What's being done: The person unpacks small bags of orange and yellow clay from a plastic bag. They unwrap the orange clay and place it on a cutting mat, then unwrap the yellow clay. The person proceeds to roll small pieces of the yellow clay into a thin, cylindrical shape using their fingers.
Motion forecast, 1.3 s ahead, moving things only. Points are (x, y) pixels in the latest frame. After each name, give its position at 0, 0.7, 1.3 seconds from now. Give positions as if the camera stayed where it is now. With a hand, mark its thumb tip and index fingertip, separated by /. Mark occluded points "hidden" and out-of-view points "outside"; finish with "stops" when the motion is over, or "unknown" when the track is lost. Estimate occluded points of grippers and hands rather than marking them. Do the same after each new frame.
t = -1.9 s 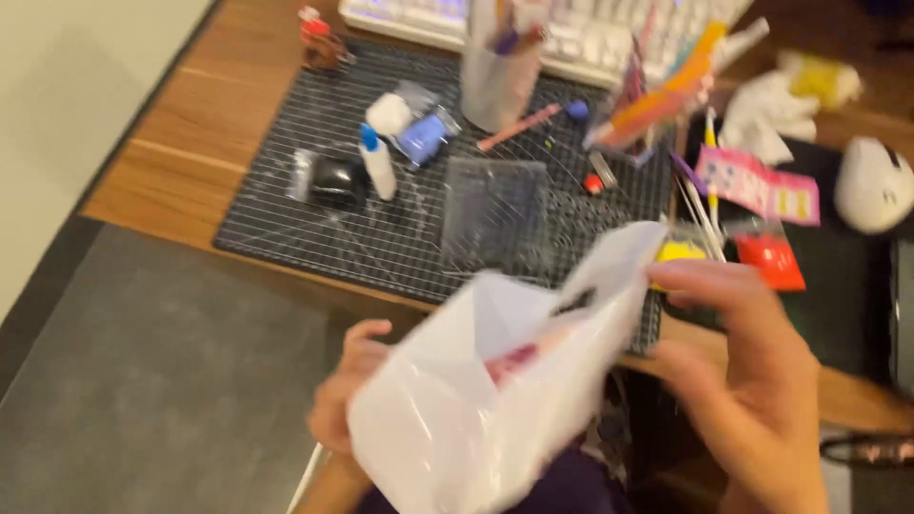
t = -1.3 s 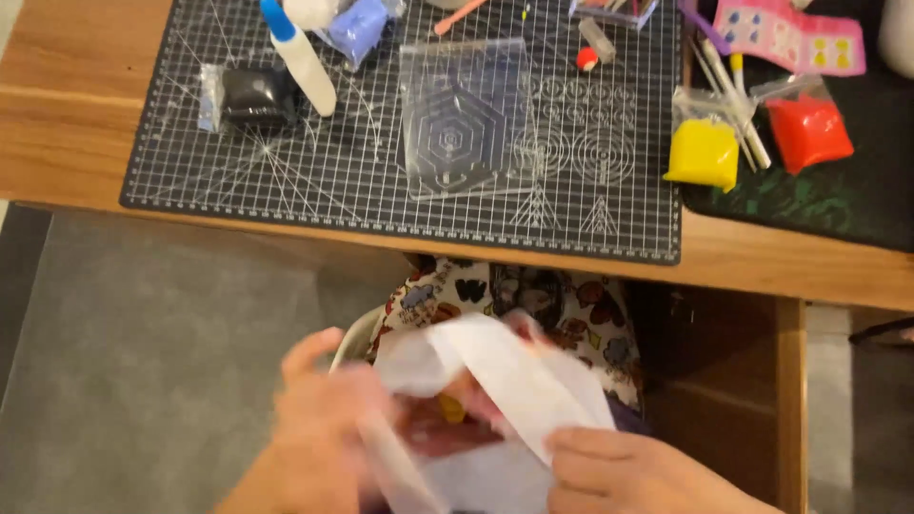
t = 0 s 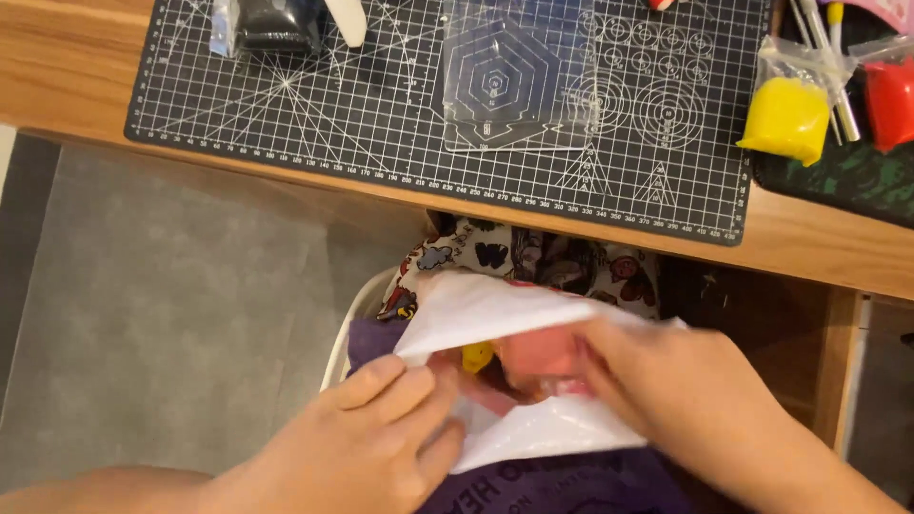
white plastic shopping bag with red print: (521, 364) (563, 336) (560, 361)
left hand: (445, 423)/(427, 429) (478, 424)/(442, 455) (479, 422)/(444, 456)
right hand: (574, 373)/(587, 352) (523, 354)/(513, 337) (568, 359)/(565, 341)

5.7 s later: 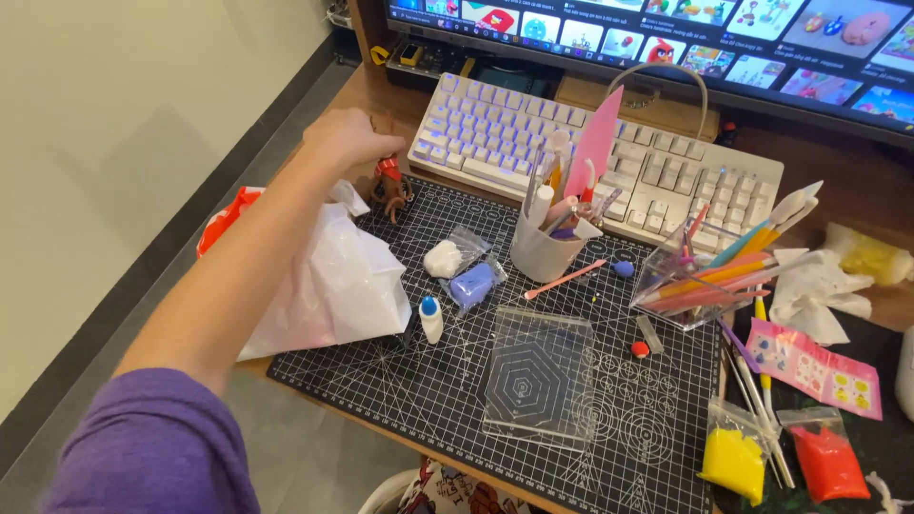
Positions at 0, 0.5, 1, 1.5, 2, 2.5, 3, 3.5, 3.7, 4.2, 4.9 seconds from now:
small bag of orange clay: hidden hidden hidden (658, 458) (649, 500) (635, 449) (626, 465) (641, 461) (657, 476) (637, 456) (636, 469)
brown and red clay figurine: (390, 186) (456, 200) (500, 222) (509, 228) stops
left hand: (408, 152)/(373, 151) (469, 193)/(465, 184) (512, 223)/(509, 201) (573, 420)/(582, 349) (668, 505)/(672, 473) (635, 468)/(651, 427) (638, 490)/(649, 445) (648, 464)/(652, 434) (662, 487)/(668, 422) (650, 456)/(638, 421) (653, 433)/(650, 455)

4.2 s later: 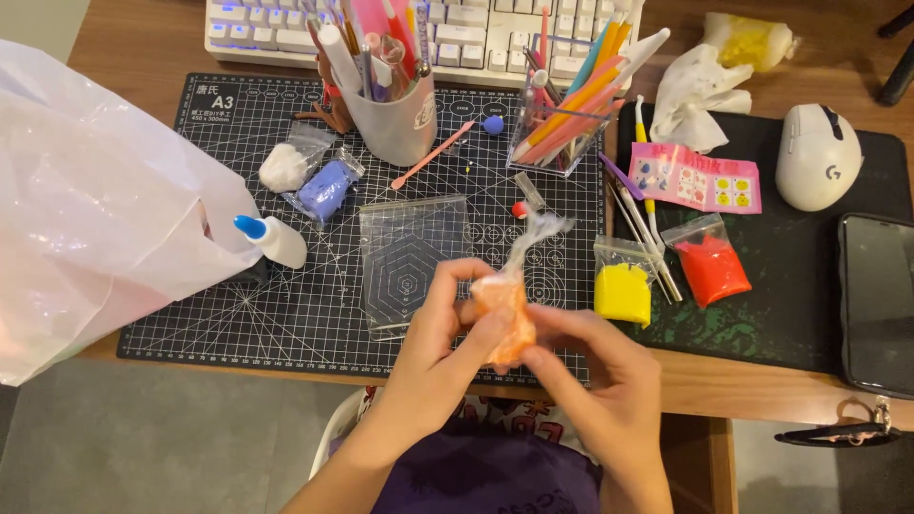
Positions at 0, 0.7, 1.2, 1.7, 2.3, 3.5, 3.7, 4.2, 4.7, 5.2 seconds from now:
small bag of orange clay: (503, 317) (501, 330) (504, 316) (566, 346) (545, 307) (497, 392) (495, 395) (515, 360) (523, 375) (538, 364)
left hand: (507, 315)/(502, 282) (506, 290)/(517, 312) (527, 314)/(531, 299) (585, 352)/(612, 287) (589, 344)/(565, 313) (518, 415)/(525, 384) (516, 415)/(517, 376) (527, 392)/(534, 364) (553, 412)/(561, 398) (568, 390)/(590, 347)
right hand: (529, 350)/(536, 307) (529, 360)/(535, 354) (529, 350)/(534, 352) (594, 367)/(585, 339) (685, 320)/(681, 317) (525, 421)/(528, 403) (519, 426)/(516, 403) (552, 376)/(540, 367) (553, 374)/(551, 359) (547, 376)/(548, 369)

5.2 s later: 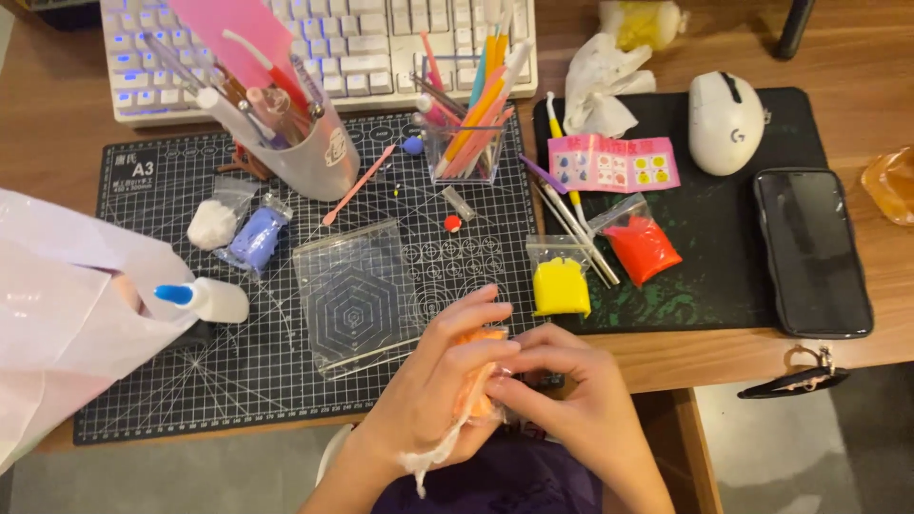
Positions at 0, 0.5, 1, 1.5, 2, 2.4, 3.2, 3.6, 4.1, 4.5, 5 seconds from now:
small bag of orange clay: (478, 374) (503, 338) (483, 309) (476, 309) (455, 335) (432, 320) (385, 333) (318, 318) (361, 285) (339, 279) (371, 281)
left hand: (509, 394)/(516, 350) (510, 418)/(506, 286) (476, 322)/(467, 255) (462, 315)/(458, 253) (471, 349)/(472, 308) (459, 350)/(453, 305) (413, 319)/(395, 272) (359, 336)/(347, 274) (361, 311)/(355, 243) (372, 286)/(337, 245) (397, 290)/(371, 243)
right hand: (494, 382)/(494, 376) (524, 347)/(528, 344) (514, 322)/(515, 315) (541, 307)/(526, 313) (586, 310)/(582, 344) (530, 317)/(528, 355) (478, 264)/(459, 289) (389, 321)/(386, 329) (444, 321)/(446, 323) (554, 293)/(542, 283) (546, 291)/(543, 301)

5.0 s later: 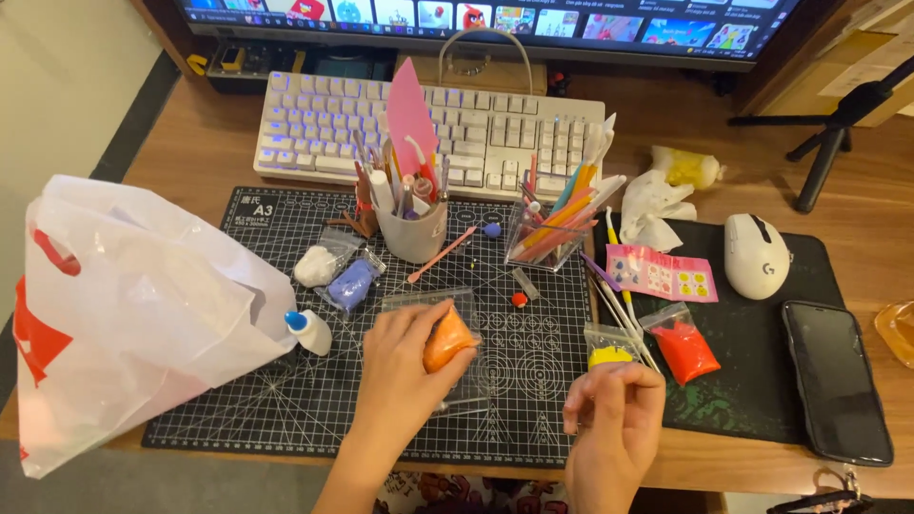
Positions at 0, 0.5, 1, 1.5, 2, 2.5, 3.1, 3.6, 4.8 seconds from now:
small zip bag of yellow clay: (611, 354) (611, 354) (611, 354) (611, 354) (611, 354) (621, 372) (624, 368) stops
tiny piece of orange clay: hidden hidden (601, 399) (542, 367) (543, 343) (552, 358) (542, 370) (559, 360) (572, 359)
left hand: (470, 352)/(451, 306) (483, 360)/(442, 298) (563, 418)/(562, 391) (529, 415)/(530, 377) (523, 367)/(530, 343) (552, 362)/(555, 346) (537, 374)/(537, 365) (542, 385)/(546, 364) (554, 396)/(572, 355)
right hand: (613, 374)/(610, 383) (616, 379)/(594, 406) (606, 401)/(588, 400) (556, 373)/(543, 357) (549, 355)/(543, 335) (556, 360)/(543, 349) (544, 371)/(537, 369) (560, 365)/(556, 367) (572, 360)/(565, 360)

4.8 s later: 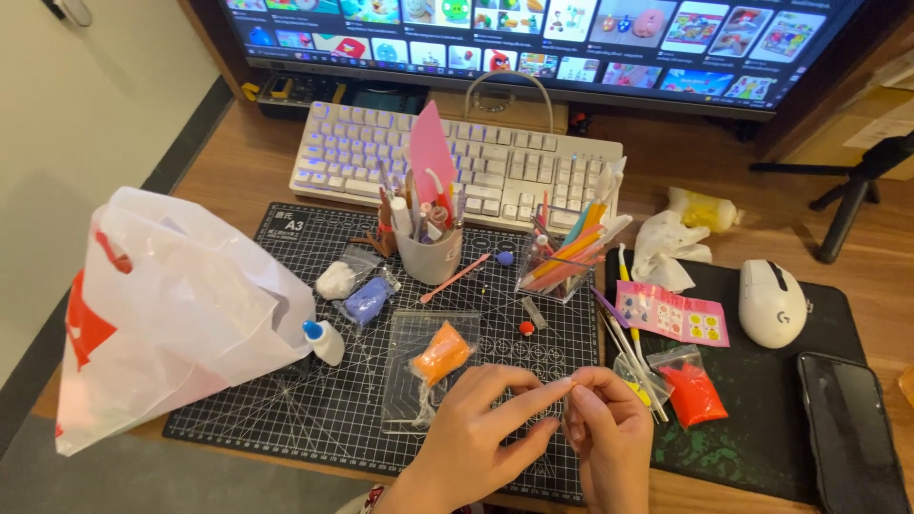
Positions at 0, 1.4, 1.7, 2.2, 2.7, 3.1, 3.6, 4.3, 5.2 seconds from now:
small bag of orange clay: (441, 353) (441, 353) (441, 353) (441, 353) (441, 353) (463, 379) (476, 429) (487, 447) (481, 433)
tiny piece of orange clay: (573, 383) (538, 413) (535, 423) (528, 474) (522, 480) hidden hidden hidden hidden
left hand: (550, 415)/(569, 376) (531, 429)/(534, 423) (530, 439)/(529, 434) (526, 476)/(525, 474) (485, 439)/(484, 416) (472, 397)/(467, 363) (495, 440)/(491, 408) (495, 456)/(500, 429) (480, 441)/(486, 413)
right hand: (574, 385)/(567, 385) (543, 404)/(535, 405) (538, 410)/(532, 418) (543, 481)/(530, 473) (521, 481)/(523, 481) (557, 465)/(545, 490) outside/(539, 504) (522, 461)/(526, 445) (513, 457)/(497, 437)

